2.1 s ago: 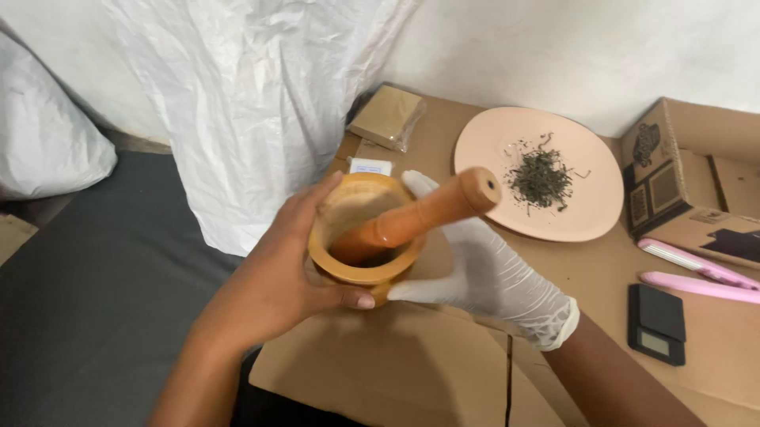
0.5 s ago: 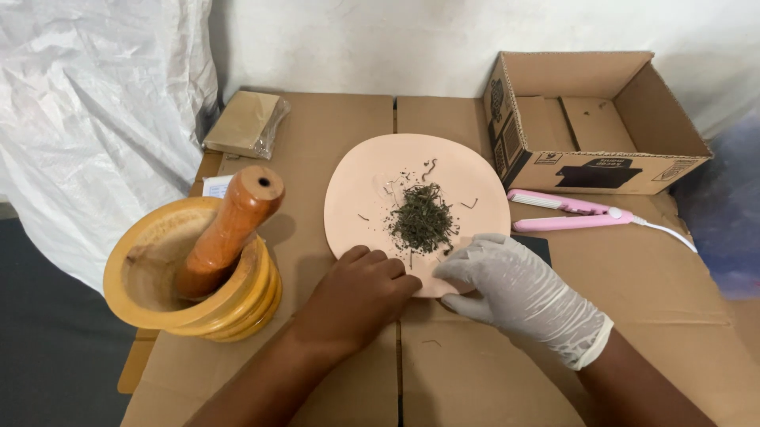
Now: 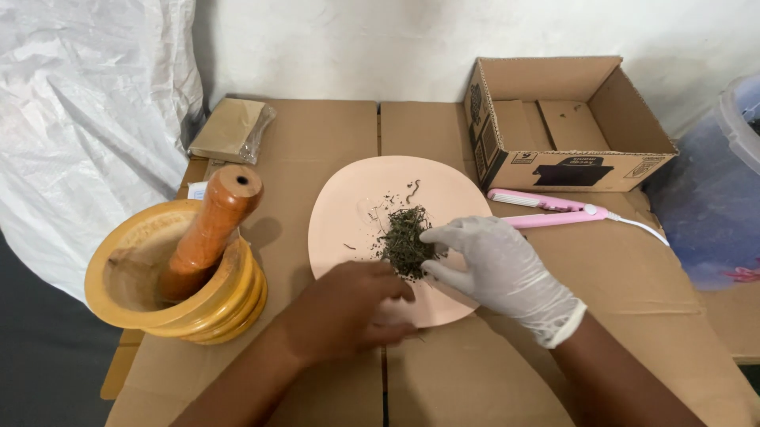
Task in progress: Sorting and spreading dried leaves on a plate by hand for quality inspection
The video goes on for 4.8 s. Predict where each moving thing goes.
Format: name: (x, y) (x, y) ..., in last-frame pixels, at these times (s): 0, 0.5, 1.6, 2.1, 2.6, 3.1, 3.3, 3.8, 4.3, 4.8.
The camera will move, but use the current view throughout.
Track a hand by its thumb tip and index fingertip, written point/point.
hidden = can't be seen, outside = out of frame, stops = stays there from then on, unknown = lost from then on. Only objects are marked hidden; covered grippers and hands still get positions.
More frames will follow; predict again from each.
pile of dried green leaves: (406, 242) (401, 236) (401, 237) (401, 231) (398, 228) (405, 223) (414, 213) stops
left hand: (407, 328)/(408, 303) (381, 254)/(378, 241) (367, 250)/(371, 242) (367, 250)/(372, 241) (367, 249)/(372, 239) (366, 248)/(371, 239) (365, 250)/(372, 239) (365, 249)/(371, 239) (362, 247)/(370, 237) (337, 249)/(357, 227)
right hand: (425, 265)/(423, 240) (431, 239)/(423, 230) (423, 244)/(419, 235) (421, 250)/(418, 242) (416, 262)/(401, 245) (417, 257)/(412, 252) (428, 249)/(424, 243) (428, 254)/(428, 248) (421, 265)/(390, 252) (410, 264)/(388, 260)

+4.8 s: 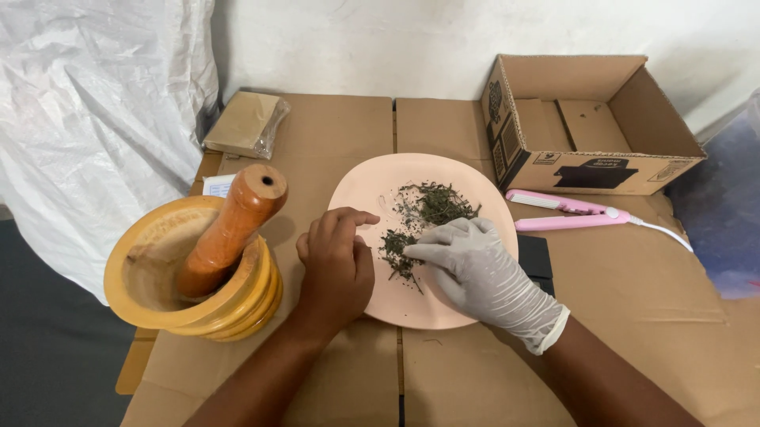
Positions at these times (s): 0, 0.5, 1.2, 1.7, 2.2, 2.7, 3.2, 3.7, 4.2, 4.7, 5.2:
pile of dried green leaves: (437, 210) (435, 209) (432, 204) (430, 208) (437, 212) (439, 217) (424, 225) (425, 226) (418, 227) (427, 203) (445, 214)
clear plastic spoon: (392, 203) (392, 203) (395, 200) (410, 212) (432, 252) (432, 244) (386, 204) (393, 227) (380, 212) (383, 245) (434, 259)
left hand: (355, 245)/(375, 224) (354, 244)/(375, 224) (356, 242)/(376, 225) (355, 245)/(376, 225) (349, 242)/(365, 211) (345, 241)/(354, 204) (343, 241)/(347, 200) (342, 244)/(346, 200) (338, 236)/(341, 198) stops
right hand: (429, 263)/(405, 258) (430, 257)/(422, 246) (434, 237)/(435, 228) (439, 227)/(438, 213) (466, 237)/(455, 236) (472, 219)/(459, 222) (419, 192)/(409, 191) (429, 211)/(416, 213) (410, 200)/(400, 203) (432, 241)/(415, 236) (490, 254)/(466, 261)

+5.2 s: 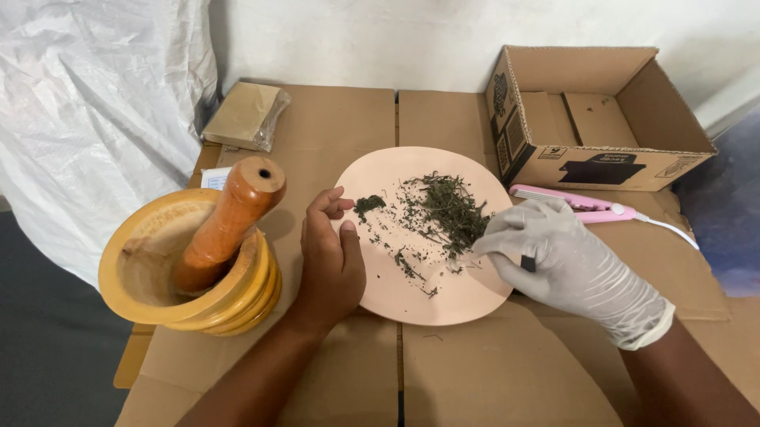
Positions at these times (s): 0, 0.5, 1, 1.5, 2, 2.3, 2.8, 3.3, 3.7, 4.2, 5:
pile of dried green leaves: (449, 211) (444, 208) (446, 210) (431, 222) (436, 223) (427, 222) (454, 221) (451, 211) (451, 209) (454, 209) (457, 217)
clear plastic spoon: (437, 257) (420, 253) (434, 254) (405, 222) (386, 197) (399, 221) (445, 210) (456, 241) (456, 242) (444, 264) (456, 212)
right hand: (494, 253)/(469, 259) (469, 248)/(453, 247) (476, 250)/(463, 247) (438, 213)/(427, 216) (430, 190)/(421, 188) (424, 209)/(413, 213) (487, 208)/(478, 209) (490, 230)/(483, 234) (490, 237)/(481, 236) (483, 251)/(472, 247) (499, 223)/(505, 234)

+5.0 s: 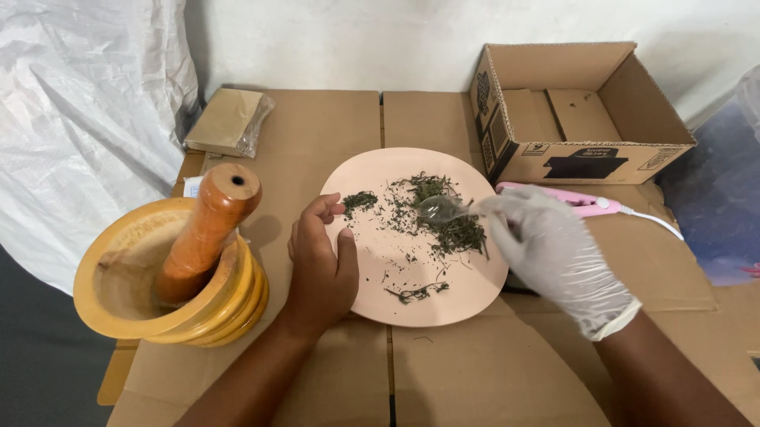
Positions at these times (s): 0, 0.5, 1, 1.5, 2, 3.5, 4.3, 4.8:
pile of dried green leaves: (443, 216) (432, 208) (433, 209) (441, 215) (432, 216) (422, 218) (433, 222) (434, 218)
clear plastic spoon: (442, 211) (402, 271) (402, 271) (402, 271) (402, 271) (411, 203) (397, 184) (398, 177)
right hand: (484, 220)/(491, 231) (455, 233)/(453, 209) (452, 234)/(449, 215) (462, 209)/(456, 193) (455, 200)/(447, 189) (437, 226)/(434, 226) (429, 192)/(425, 190) (430, 173)/(428, 173)

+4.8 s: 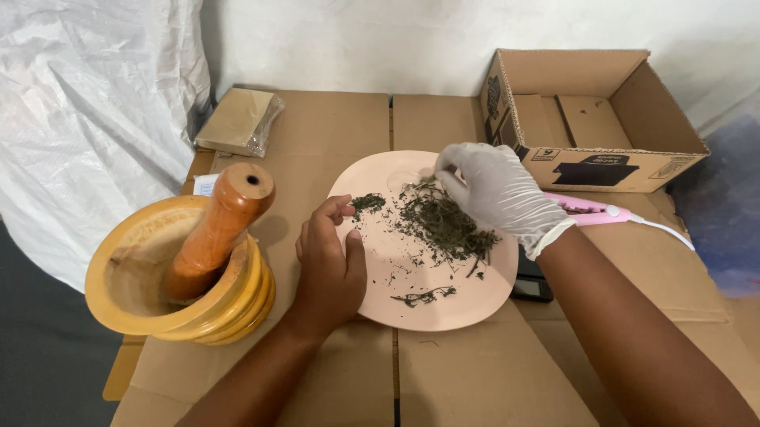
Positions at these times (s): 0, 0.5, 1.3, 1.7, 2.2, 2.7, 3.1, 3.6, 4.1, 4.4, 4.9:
pile of dried green leaves: (442, 222) (442, 221) (432, 217) (436, 220) (441, 221) (438, 221) (436, 221) (442, 224) (436, 213) (431, 210) (439, 214)
clear plastic spoon: (407, 180) (408, 181) (408, 181) (408, 181) (408, 181) (408, 181) (410, 177) (439, 194) (405, 298) (412, 251) (383, 317)
left hand: (349, 238)/(348, 201) (349, 240)/(348, 201) (350, 240)/(348, 201) (350, 239)/(348, 201) (350, 239)/(348, 201) (350, 239)/(348, 201) (349, 239)/(347, 201) (347, 239)/(346, 201) (347, 239)/(346, 200) (346, 238)/(346, 201) (334, 232)/(331, 197)
right hand: (439, 177)/(437, 177) (461, 162)/(450, 167) (451, 234)/(456, 229) (455, 208)/(450, 201) (470, 192)/(463, 184) (465, 215)/(453, 197) (468, 198)/(452, 178) (487, 202)/(459, 190) (440, 291)/(446, 276) (445, 259)/(443, 249) (421, 294)/(418, 287)

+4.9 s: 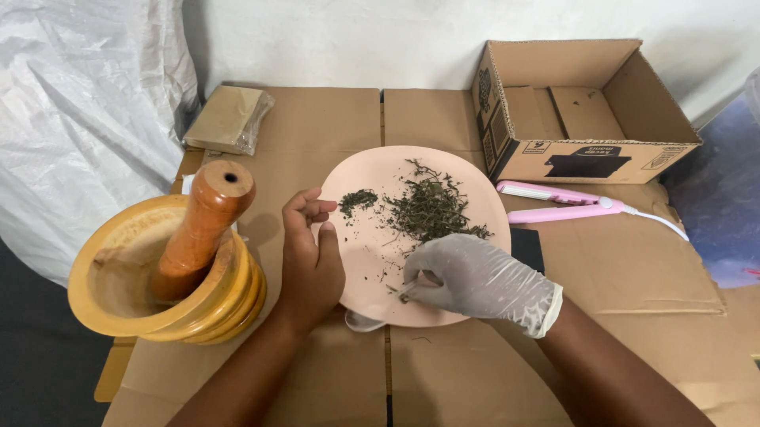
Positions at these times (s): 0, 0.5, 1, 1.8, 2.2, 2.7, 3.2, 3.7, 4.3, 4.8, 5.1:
pile of dried green leaves: (429, 210) (427, 206) (427, 212) (426, 212) (430, 214) (428, 213) (423, 211) (421, 208) (414, 206) (415, 200) (419, 195)
clear plastic spoon: (372, 314) (376, 270) (426, 233) (427, 264) (435, 271) (432, 263) (418, 252) (409, 238) (384, 235) (378, 237) (371, 217)
right hand: (411, 291)/(408, 283) (420, 262)/(422, 262) (454, 226)/(448, 225) (456, 257)/(442, 255) (467, 263)/(453, 264) (466, 256)/(454, 257) (445, 245)/(430, 243) (440, 228)/(433, 223) (419, 225)/(411, 218) (418, 226)/(404, 223) (416, 223)/(403, 213)

